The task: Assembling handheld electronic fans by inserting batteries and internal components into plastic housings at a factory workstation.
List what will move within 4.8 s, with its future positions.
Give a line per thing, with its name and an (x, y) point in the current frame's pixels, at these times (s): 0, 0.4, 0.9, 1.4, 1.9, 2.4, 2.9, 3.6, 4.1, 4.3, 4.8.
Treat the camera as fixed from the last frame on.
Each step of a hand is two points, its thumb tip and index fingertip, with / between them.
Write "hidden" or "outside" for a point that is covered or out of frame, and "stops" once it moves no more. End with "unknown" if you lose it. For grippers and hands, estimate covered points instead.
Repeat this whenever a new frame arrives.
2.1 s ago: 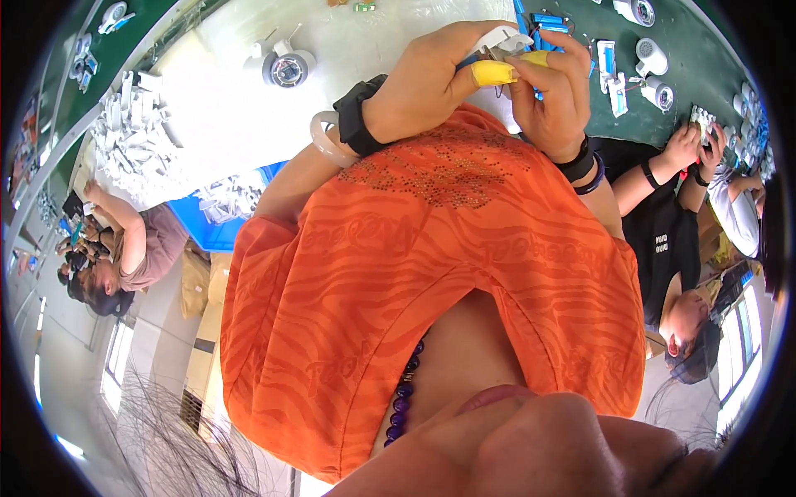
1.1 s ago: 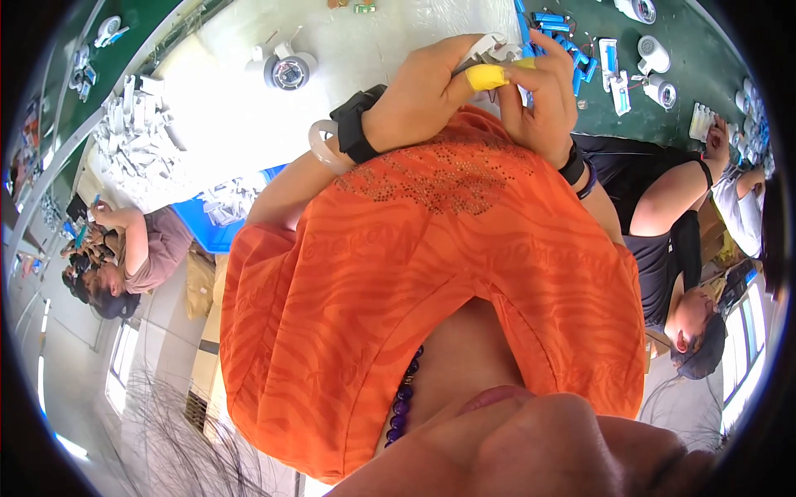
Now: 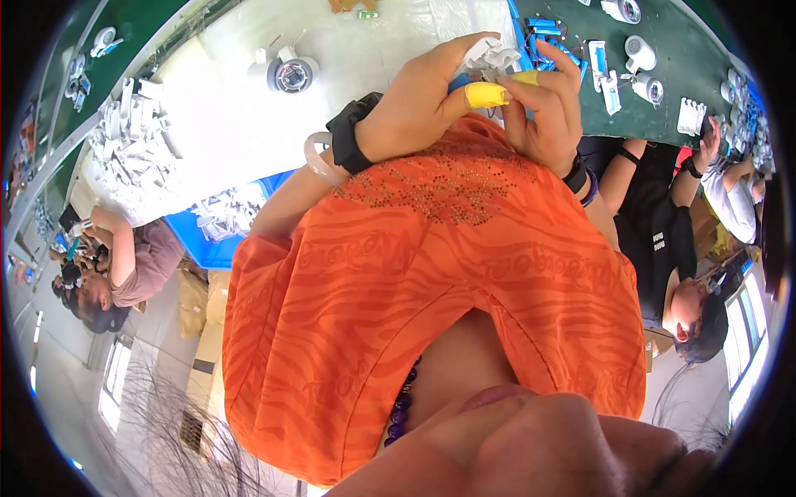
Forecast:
white fan assembly with blue battery: (490, 60) (487, 64) (487, 65) (486, 68) (480, 71) (466, 55) outside hidden hidden hidden hidden
white fan assembly with blue battery: (613, 7) (613, 7) (613, 7) (613, 7) (613, 7) (613, 7) outside outside (469, 18) (450, 17) (460, 10)
left hand: (487, 84)/(494, 41) (486, 90)/(493, 43) (485, 91)/(496, 44) (480, 88)/(495, 51) (472, 84)/(493, 55) (453, 64)/(467, 50) outside (499, 25)/outside (470, 58)/(475, 26) (462, 50)/(465, 15) (461, 26)/(479, 14)
right hand: (500, 88)/(503, 83) (497, 91)/(499, 83) (496, 93)/(495, 84) (494, 92)/(495, 87) (490, 94)/(493, 87) (470, 73)/(471, 63) outside (540, 10)/(536, 4) (503, 61)/(498, 49) (517, 46)/(514, 37) (501, 43)/(506, 36)

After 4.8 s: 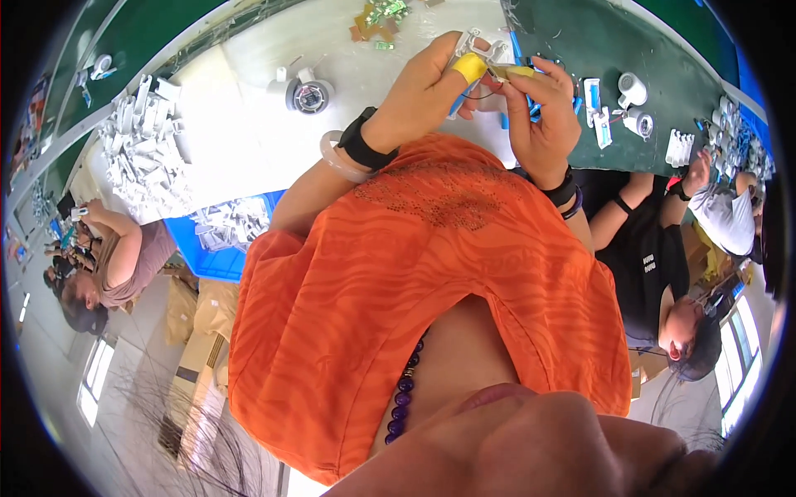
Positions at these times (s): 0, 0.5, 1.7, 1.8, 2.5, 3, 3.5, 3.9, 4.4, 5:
white fan assembly with blue battery: (476, 62) (497, 65) (507, 80) (518, 70) outside outside hidden hidden hidden hidden
white fan assembly with blue battery: (622, 125) (622, 125) (622, 125) (622, 125) (622, 125) (578, 82) (479, 99) (468, 65) (474, 66) (488, 74)
left hand: (472, 68)/(488, 57) (474, 87)/(501, 62) (485, 87)/(498, 70) (471, 75)/(486, 65) outside (485, 52)/(505, 10) (473, 121)/(491, 92) (462, 94)/(474, 68) (469, 91)/(473, 59) (475, 102)/(488, 66)
right hand: (505, 85)/(510, 79) (501, 87)/(510, 79) (496, 93)/(503, 89) (489, 88)/(493, 81) (621, 118)/(620, 104) (605, 102)/(601, 95) (520, 141)/(499, 133) (493, 113)/(505, 105) (498, 92)/(504, 82) (497, 94)/(502, 86)

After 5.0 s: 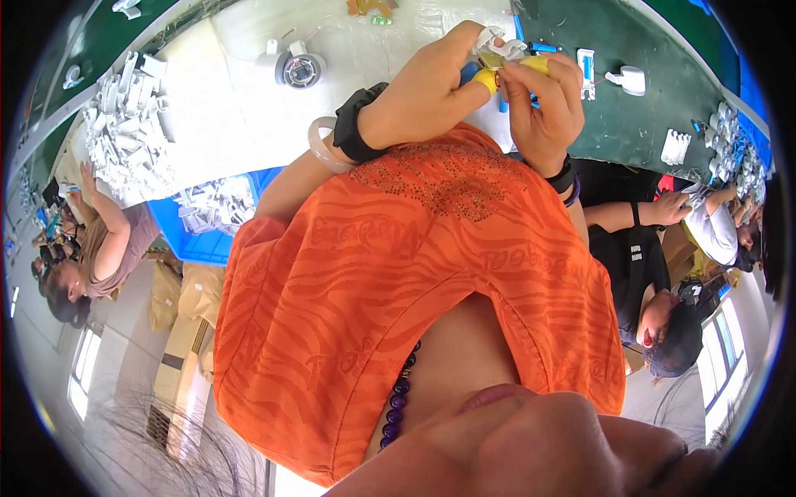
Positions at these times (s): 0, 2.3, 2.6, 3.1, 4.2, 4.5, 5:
white fan assembly with blue battery: (608, 77) (517, 61) (488, 81) (478, 65) (479, 50) (487, 51) (492, 51)
left hand: (477, 79)/(493, 44) (529, 90)/(551, 31) (479, 102)/(504, 59) (466, 35)/(481, 17) (461, 60)/(490, 45) (462, 71)/(495, 51) (490, 81)/(494, 57)
right hand: (500, 73)/(508, 64) (548, 73)/(553, 70) (515, 112)/(514, 101) (510, 66)/(520, 62) (500, 72)/(507, 62) stops

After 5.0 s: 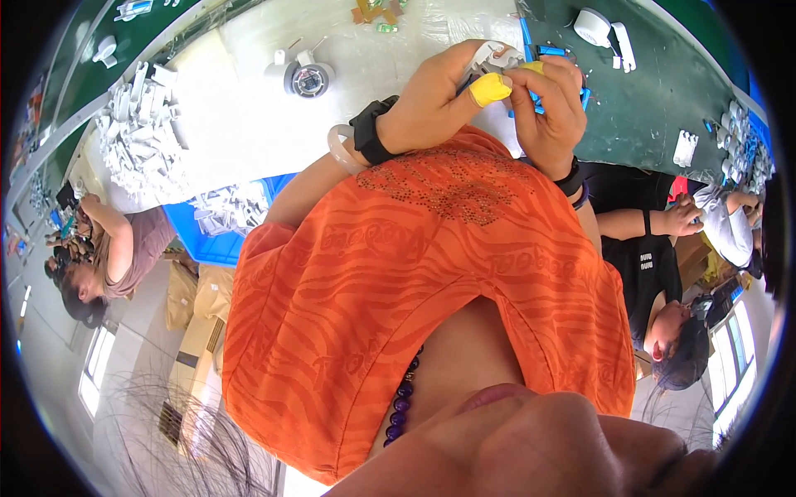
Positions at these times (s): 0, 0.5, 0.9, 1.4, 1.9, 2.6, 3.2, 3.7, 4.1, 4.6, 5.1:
white fan assembly with blue battery: (493, 62) (496, 61) (502, 59) outside (130, 11) stops
white fan assembly with blue battery: (606, 35) (606, 35) (606, 35) (610, 46) (583, 56) (498, 86) (491, 103) (475, 63) (486, 58) (498, 68) (502, 71)
left hand: (494, 91)/(499, 65) (492, 78)/(513, 49) (487, 71)/(503, 58) outside outside (516, 91)/(515, 64) (493, 87)/(516, 51) (477, 61)/(495, 42) (470, 77)/(494, 51) (473, 85)/(507, 51) (482, 86)/(512, 50)
right hand: (505, 82)/(512, 73) (512, 81)/(516, 74) (505, 82)/(511, 75) (619, 66)/(623, 60) (598, 55)/(595, 56) (493, 99)/(494, 75) (525, 129)/(508, 145) (510, 75)/(522, 67) (510, 83)/(518, 70) (509, 84)/(517, 76) (508, 85)/(516, 76)

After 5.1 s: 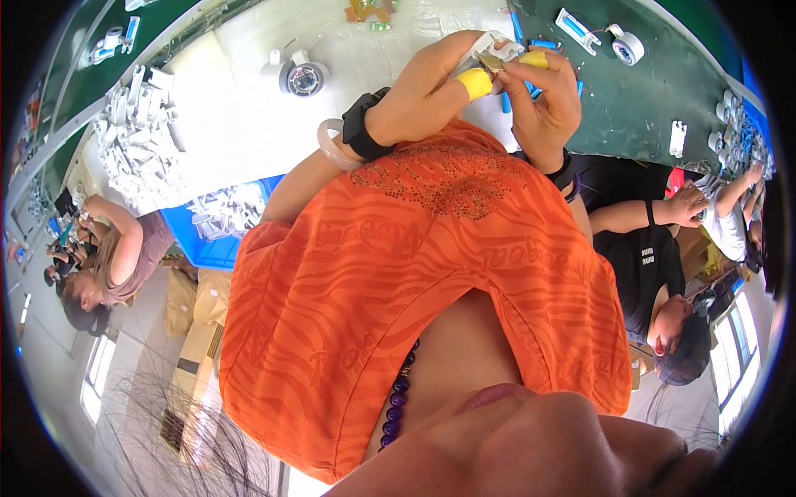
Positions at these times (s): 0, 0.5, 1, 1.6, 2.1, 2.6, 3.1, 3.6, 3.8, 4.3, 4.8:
white fan assembly with blue battery: (491, 53) (495, 57) (510, 46) outside (151, 10) stops
white fan assembly with blue battery: (602, 39) (602, 39) (602, 39) (587, 35) (519, 31) (488, 77) (482, 55) (497, 47) stops
left hand: (475, 76)/(502, 40) (483, 70)/(506, 46) (473, 61)/(486, 48) outside (505, 52)/outside (468, 81)/(482, 53) (484, 44)/(496, 36) (486, 78)/(501, 43) (484, 80)/(502, 45) (493, 82)/(496, 51) (493, 69)/(505, 40)
right hand: (500, 75)/(507, 65) (500, 79)/(508, 68) (494, 73)/(503, 66) (616, 38)/(618, 28) (547, 40)/(545, 45) (505, 106)/(507, 101) (521, 62)/(532, 53) (513, 69)/(518, 59) stops

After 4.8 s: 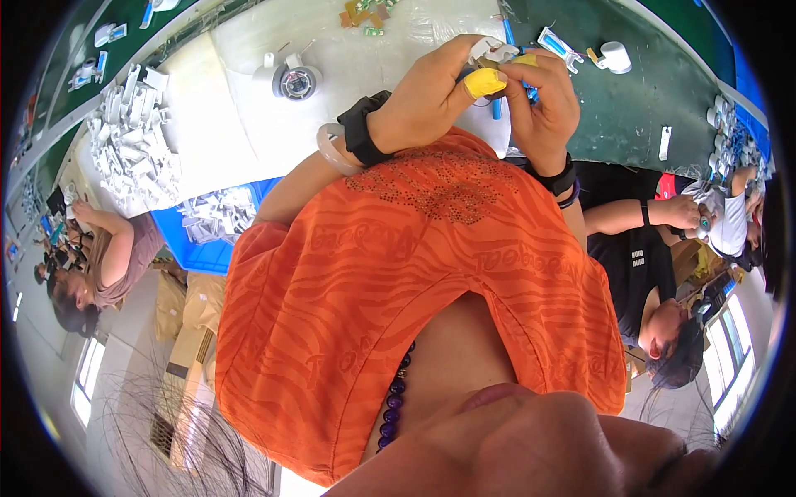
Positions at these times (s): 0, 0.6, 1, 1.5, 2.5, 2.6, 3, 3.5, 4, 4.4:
white fan assembly with blue battery: (491, 56) (492, 56) (496, 55) (494, 41) outside stops
white fan assembly with blue battery: (587, 52) (587, 52) (587, 52) (587, 52) (510, 44) (505, 49) (475, 75) (471, 56) (456, 60) (459, 51)
left hand: (484, 73)/(497, 45) (475, 73)/(494, 43) (483, 75)/(494, 53) (437, 42)/(450, 30) (501, 58)/outside (507, 70)/(522, 3) (487, 90)/(514, 33) (457, 40)/(469, 30) (453, 38)/(479, 42) (454, 68)/(479, 33)
right hand: (501, 76)/(507, 67) (500, 79)/(506, 70) (498, 80)/(506, 73) (507, 74)/(513, 61) (547, 52)/(542, 42) (534, 54)/(529, 43) (504, 66)/(507, 51) (503, 77)/(511, 71) (505, 69)/(512, 59) (498, 71)/(502, 62)

